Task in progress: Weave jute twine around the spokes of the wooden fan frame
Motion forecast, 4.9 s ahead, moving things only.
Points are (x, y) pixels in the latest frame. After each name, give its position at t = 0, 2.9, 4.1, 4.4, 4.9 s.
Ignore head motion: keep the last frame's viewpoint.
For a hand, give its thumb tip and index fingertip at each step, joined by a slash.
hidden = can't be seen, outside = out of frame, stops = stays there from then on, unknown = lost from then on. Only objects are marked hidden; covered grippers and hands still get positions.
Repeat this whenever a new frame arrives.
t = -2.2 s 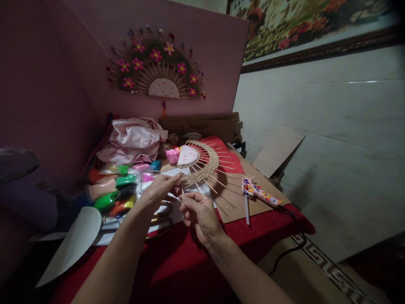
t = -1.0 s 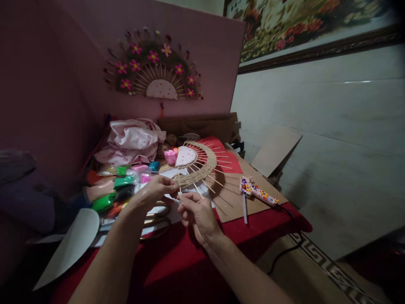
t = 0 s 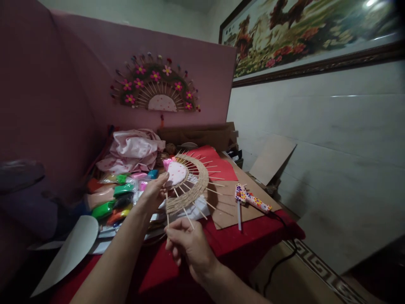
wooden fan frame woven with jute twine: (187, 180) (173, 170) (169, 174) (167, 172) (166, 170)
floral patterned glue gun: (251, 198) (228, 187) (230, 182) stops
left hand: (172, 176)/(174, 176) (152, 170)/(154, 169) (152, 175)/(155, 167) stops
right hand: (168, 228)/(169, 230) (250, 200)/(251, 204) (200, 177)/(204, 178) (196, 177)/(196, 182) (192, 176)/(192, 175)

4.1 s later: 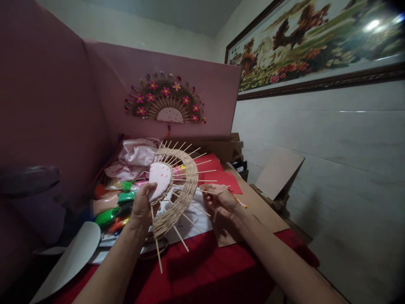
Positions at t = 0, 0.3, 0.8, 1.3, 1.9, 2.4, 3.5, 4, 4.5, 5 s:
left hand: (157, 185)/(160, 177) (157, 184)/(161, 175) (157, 183)/(159, 174) (158, 183)/(158, 179) (155, 183)/(154, 177) (157, 184)/(155, 177) (160, 186)/(158, 183) (159, 186)/(157, 184) (159, 185)/(155, 185) (160, 183)/(157, 180)
right hand: (203, 189)/(208, 190) (200, 189)/(200, 194) (196, 187)/(196, 187) (194, 190)/(193, 190) (204, 187)/(199, 185) (203, 194)/(198, 188) (215, 186)/(213, 189) (215, 183)/(219, 186) (217, 181)/(220, 184) (219, 181)/(219, 181)

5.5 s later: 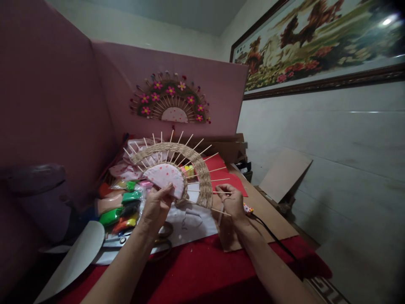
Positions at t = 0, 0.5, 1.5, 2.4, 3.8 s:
wooden fan frame woven with jute twine: (173, 169) (178, 177) (180, 170) (213, 171) (178, 205)
left hand: (173, 184)/(168, 178) (165, 187)/(165, 176) (177, 186)/(176, 176) (207, 208)/(204, 191) (162, 180)/(167, 181)
right hand: (215, 187)/(217, 189) (212, 190)/(217, 193) (193, 211)/(190, 194) (216, 183)/(214, 182) (205, 181)/(204, 175)

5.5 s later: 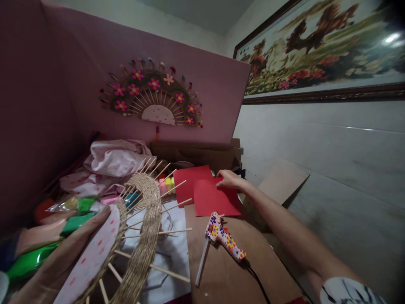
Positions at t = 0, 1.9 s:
red paper sheets: (209, 192) (181, 166)
right hand: (216, 185)/(217, 179) (202, 156)/(203, 157)

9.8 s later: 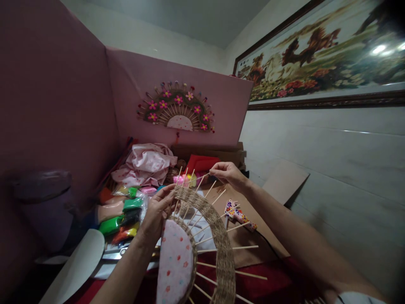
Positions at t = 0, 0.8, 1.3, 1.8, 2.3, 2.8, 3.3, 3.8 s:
right hand: (211, 171)/(213, 174) (203, 167)/(205, 170) (204, 177)/(202, 178) (200, 171)/(199, 174) (196, 165)/(194, 168) (210, 186)/(204, 189) (208, 173)/(207, 175) (203, 171)/(204, 172)

